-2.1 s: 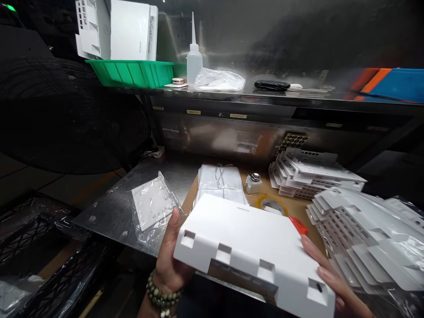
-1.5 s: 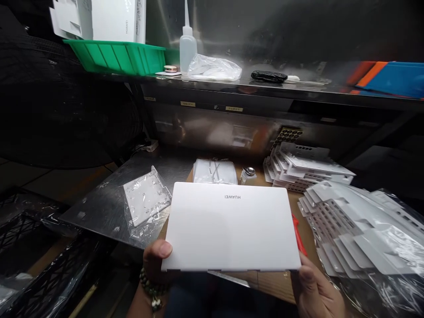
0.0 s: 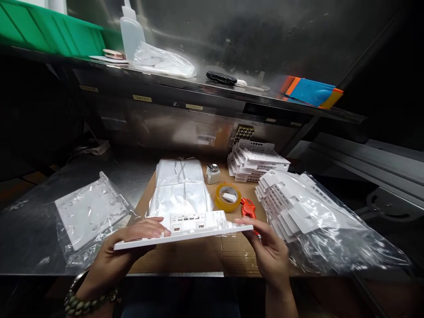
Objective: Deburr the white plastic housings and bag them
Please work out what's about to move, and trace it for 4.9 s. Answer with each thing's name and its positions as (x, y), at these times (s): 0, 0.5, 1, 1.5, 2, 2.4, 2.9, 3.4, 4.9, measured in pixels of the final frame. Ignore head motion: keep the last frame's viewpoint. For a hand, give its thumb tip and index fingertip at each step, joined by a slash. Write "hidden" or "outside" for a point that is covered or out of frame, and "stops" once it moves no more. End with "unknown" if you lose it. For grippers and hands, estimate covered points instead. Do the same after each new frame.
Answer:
white plastic router housing: (185, 230) (197, 230) (171, 233) (152, 214) (162, 215) (165, 218) (166, 216) (166, 221) (176, 208)
small white wiping pad: (229, 196) (229, 196) (229, 196) (226, 194) (214, 202) (202, 217) (222, 201) (223, 208) (194, 216)
left hand: (149, 233)/(154, 240) (158, 241)/(163, 240) (125, 217)/(150, 213) (116, 232)/(130, 220) (132, 232)/(142, 221) (135, 234)/(147, 220) (133, 234)/(142, 220) (135, 238)/(144, 219) (141, 229)/(153, 214)
right hand: (246, 231)/(244, 222) (247, 235)/(246, 224) (233, 230)/(225, 226) (222, 193)/(226, 190) (209, 208)/(213, 197) (197, 218)/(196, 209) (216, 206)/(221, 192) (215, 204)/(214, 199) (192, 217)/(192, 208)

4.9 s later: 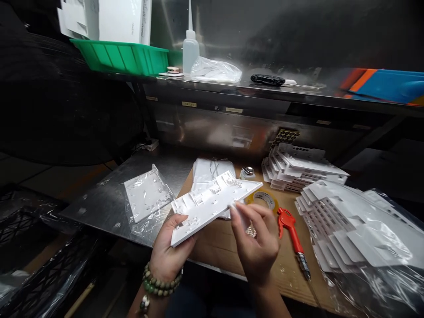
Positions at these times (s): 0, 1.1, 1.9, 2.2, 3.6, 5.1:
white plastic router housing: (213, 204) (222, 205) (220, 205) (219, 205) (203, 198) (204, 206)
small white wiping pad: (238, 213) (214, 229) (221, 220) (220, 222) (271, 176) (185, 254)
left hand: (186, 216)/(193, 205) (195, 219)/(205, 208) (194, 219)/(204, 208) (194, 218)/(204, 207) (178, 212)/(187, 204) (197, 213)/(203, 194)
right hand: (235, 214)/(237, 205) (220, 232)/(220, 224) (223, 229)/(222, 222) (222, 230)/(221, 224) (270, 176)/(271, 173) (200, 253)/(189, 249)

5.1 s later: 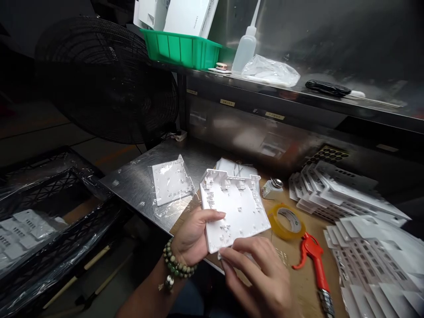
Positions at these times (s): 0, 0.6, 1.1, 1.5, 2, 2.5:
white plastic router housing: (234, 209) (231, 220) (228, 229) (226, 236) (238, 233) (240, 236)
small white wiping pad: (221, 255) (314, 245) (314, 240) (317, 211) (298, 215) (263, 224)
right hand: (228, 257)/(220, 250) (311, 253)/(314, 244) (313, 250)/(315, 238) (318, 221)/(323, 208) (298, 223)/(307, 211) (267, 231)/(269, 222)

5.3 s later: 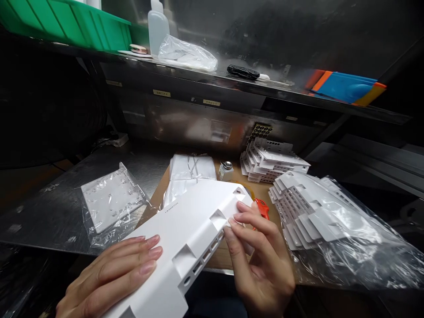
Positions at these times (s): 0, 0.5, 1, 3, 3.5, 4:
white plastic router housing: (182, 243) (183, 242) (178, 247) (186, 239) (187, 239) (189, 238)
small white wiping pad: (238, 237) (227, 231) (271, 245) (246, 234) stops
right hand: (233, 234)/(229, 231) (234, 239)/(227, 236) (266, 247)/(265, 238) (232, 226)/(233, 220) (233, 227)/(233, 222) (230, 229)/(231, 224)

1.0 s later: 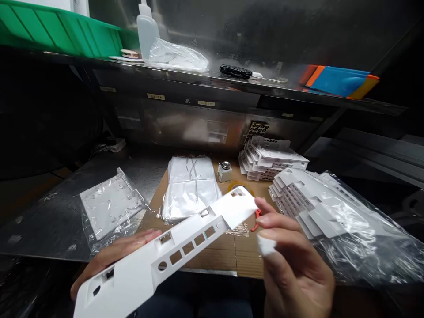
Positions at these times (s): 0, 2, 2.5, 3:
white plastic router housing: (172, 252) (183, 243) (184, 243) (186, 241)
small white wiping pad: (266, 246) (243, 235) stops
right hand: (262, 247)/(260, 239) (230, 227)/(229, 221) (230, 228)/(229, 223) (228, 230)/(228, 225)

